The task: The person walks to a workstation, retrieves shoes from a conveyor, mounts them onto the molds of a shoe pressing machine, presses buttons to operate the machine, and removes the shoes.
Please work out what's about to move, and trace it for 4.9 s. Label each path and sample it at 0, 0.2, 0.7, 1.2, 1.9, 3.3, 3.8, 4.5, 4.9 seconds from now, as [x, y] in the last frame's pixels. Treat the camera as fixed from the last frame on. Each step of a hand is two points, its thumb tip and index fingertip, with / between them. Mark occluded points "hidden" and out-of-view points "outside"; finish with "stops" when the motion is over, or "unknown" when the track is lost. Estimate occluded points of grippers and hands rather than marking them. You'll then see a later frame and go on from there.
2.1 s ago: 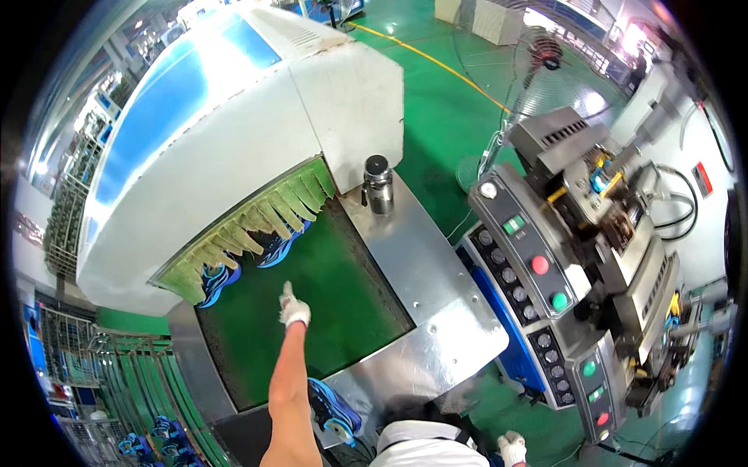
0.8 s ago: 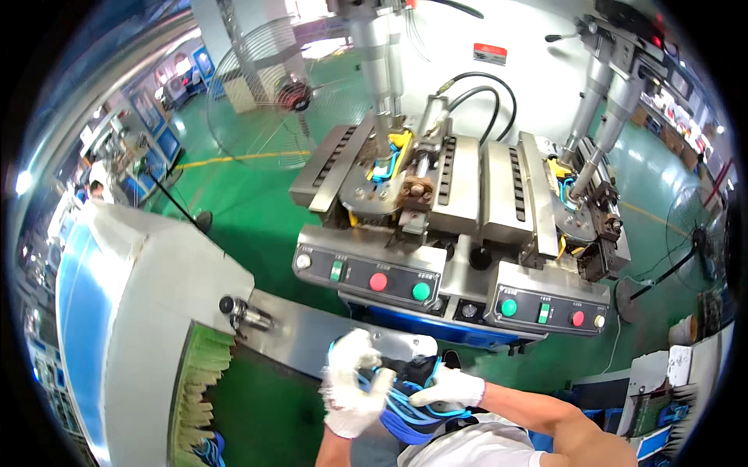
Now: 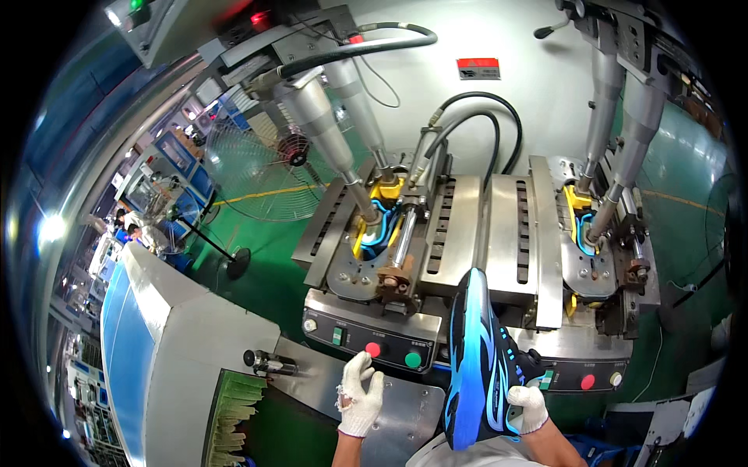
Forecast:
black and blue sneaker: [485, 362] [477, 364] [488, 351] [491, 346] [383, 253] [378, 234] stops
black and blue sneaker: [380, 228] [380, 228] [380, 228] [383, 238] [334, 426] [379, 461] stops
black and blue sneaker: outside outside outside outside outside outside outside [459, 442] [631, 403]
left hand: [378, 374]/[363, 354] [373, 356]/[356, 330] [386, 253]/[365, 239] [388, 224]/[365, 215] [333, 441]/[310, 438] outside outside [455, 447]/[460, 432] [596, 345]/[600, 330]
right hand: [507, 397]/[492, 383] [500, 395]/[490, 365] [502, 388]/[499, 363] [498, 388]/[505, 363] [393, 236]/[399, 233] [457, 415]/[451, 383] [429, 466]/[438, 442] [460, 450]/[471, 424] [617, 435]/[619, 426]

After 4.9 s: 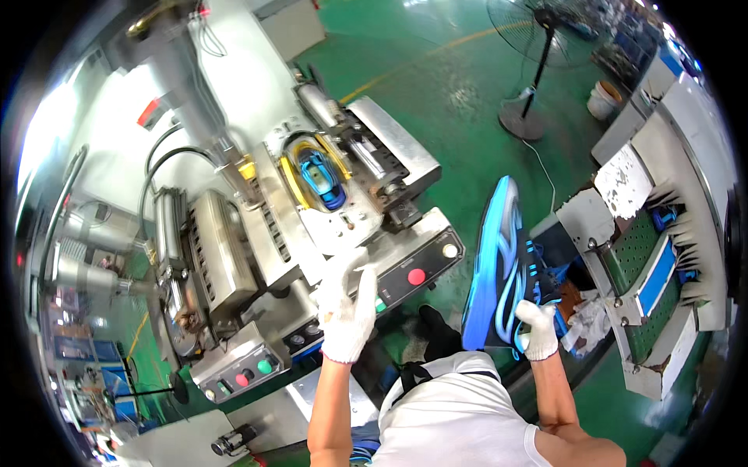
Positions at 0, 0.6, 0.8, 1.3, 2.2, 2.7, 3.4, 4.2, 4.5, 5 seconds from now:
black and blue sneaker: [505, 271] [525, 265] [505, 262] [455, 292] [313, 196] [315, 210] stops
black and blue sneaker: [319, 177] [319, 177] [319, 177] [314, 180] [341, 433] [359, 440] [359, 440] [359, 440] [359, 440] [364, 430]
left hand: [371, 275]/[362, 258] [435, 286]/[435, 283] [368, 252]/[357, 238] [325, 177]/[312, 180] [358, 444]/[341, 454] [277, 428]/[258, 428] [92, 93]/[81, 80] [255, 458]/[234, 458] outside outside
right hand: [516, 314]/[513, 299] [541, 300]/[540, 291] [521, 301]/[523, 285] [471, 338]/[481, 309] [313, 198]/[326, 184] [227, 142]/[253, 104] [182, 163]/[196, 146] [260, 293]/[239, 240] [391, 356]/[358, 339] [394, 430]/[391, 431]

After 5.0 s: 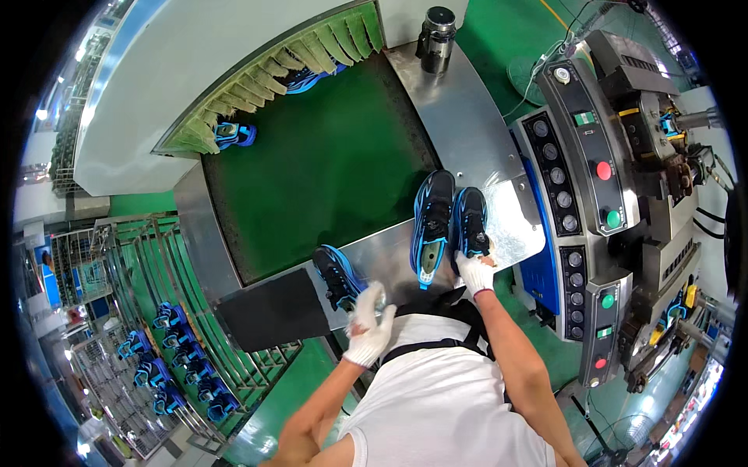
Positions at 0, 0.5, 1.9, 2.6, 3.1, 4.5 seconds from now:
black and blue sneaker: [339, 277] [346, 260] outside hidden hidden hidden
black and blue sneaker: [471, 224] [519, 252] outside hidden hidden hidden
black and blue sneaker: [306, 79] [306, 79] [306, 79] [306, 79] [309, 86] [666, 276]
left hand: [390, 309]/[378, 287] [351, 266]/[345, 270] outside [327, 205]/[324, 194] [312, 82]/[300, 67] [666, 131]/[669, 107]
right hand: [463, 260]/[461, 256] [514, 267]/[509, 272] outside [522, 329]/[537, 320] [520, 329]/[529, 328] [660, 308]/[660, 272]

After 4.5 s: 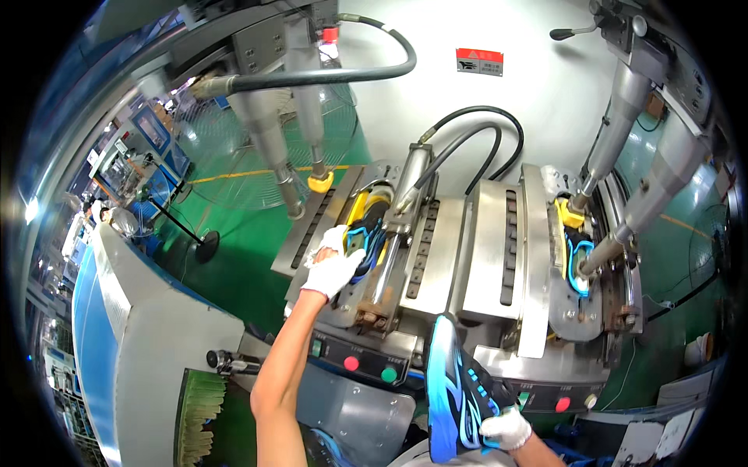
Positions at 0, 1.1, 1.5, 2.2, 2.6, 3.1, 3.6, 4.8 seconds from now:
black and blue sneaker: [365, 243] [282, 442] outside outside outside outside stops
black and blue sneaker: [325, 448] [325, 448] [325, 448] [325, 448] [325, 448] outside outside outside
black and blue sneaker: [577, 259] [577, 259] hidden hidden hidden hidden hidden [556, 255]
black and blue sneaker: [462, 391] [378, 230] [387, 251] [353, 227] stops
black and blue sneaker: outside outside outside outside outside outside outside [595, 406]
left hand: [362, 254]/[344, 227] [277, 457]/[257, 452] outside outside outside outside outside [569, 263]/[551, 252]
right hand: [477, 426]/[465, 382] [366, 230]/[368, 229] [380, 248]/[384, 240] [405, 391]/[394, 362] [366, 463]/[370, 433] outside outside [589, 433]/[588, 424]

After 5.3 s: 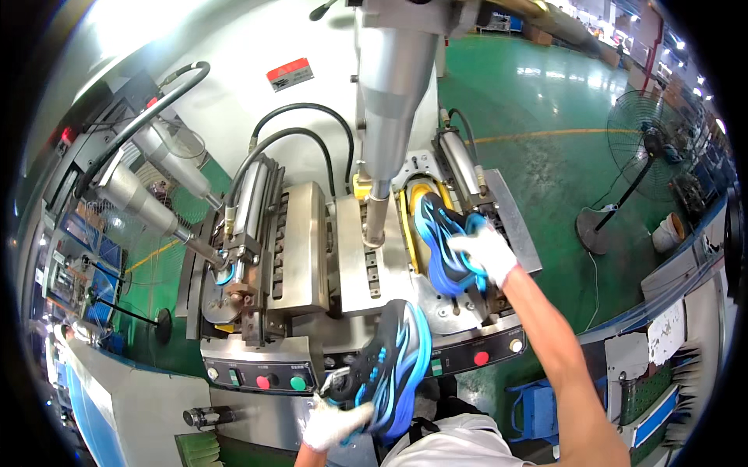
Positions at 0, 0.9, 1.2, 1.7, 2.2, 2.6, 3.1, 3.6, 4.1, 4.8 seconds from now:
black and blue sneaker: outside outside outside [344, 462] [555, 419] [677, 362] hidden hidden hidden hidden
black and blue sneaker: [383, 374] outside outside [371, 463] [610, 446] [671, 426] [677, 402] hidden hidden hidden
black and blue sneaker: [450, 245] [445, 217] stops
left hand: [376, 405]/[361, 378] outside outside outside [555, 455]/[547, 431] [685, 373]/[690, 345] [532, 441]/[526, 425] outside outside outside
right hand: [453, 245]/[463, 240] [418, 389]/[395, 370] outside outside/[385, 446] [606, 461]/[621, 446] unknown

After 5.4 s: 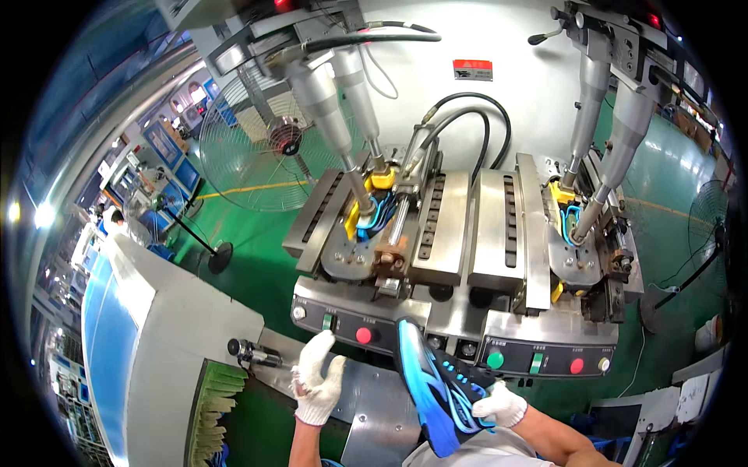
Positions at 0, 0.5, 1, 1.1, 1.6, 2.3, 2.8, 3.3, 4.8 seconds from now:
black and blue sneaker: [376, 215] [376, 215] [383, 221] [382, 219] [331, 399] [352, 453] [368, 448] [368, 448] hidden
black and blue sneaker: [442, 388] [486, 325] [482, 331] [481, 329] [384, 232] [366, 265] [366, 265] [366, 265] hidden
black and blue sneaker: [219, 455] [219, 455] [219, 455] [219, 455] [219, 455] [219, 455] [219, 455] outside [629, 377]
left hand: [341, 357]/[331, 338] [378, 241]/[369, 223] [380, 218]/[365, 202] [377, 220]/[362, 203] [338, 408]/[316, 404] [375, 461]/[353, 461] outside outside [588, 277]/[586, 257]
right hand: [469, 411]/[451, 384] [502, 359]/[491, 332] [499, 348]/[489, 349] [495, 350]/[487, 353] [384, 224]/[386, 223] [369, 317]/[370, 282] [428, 396]/[419, 367] [475, 437]/[482, 423] [616, 418]/[614, 405]

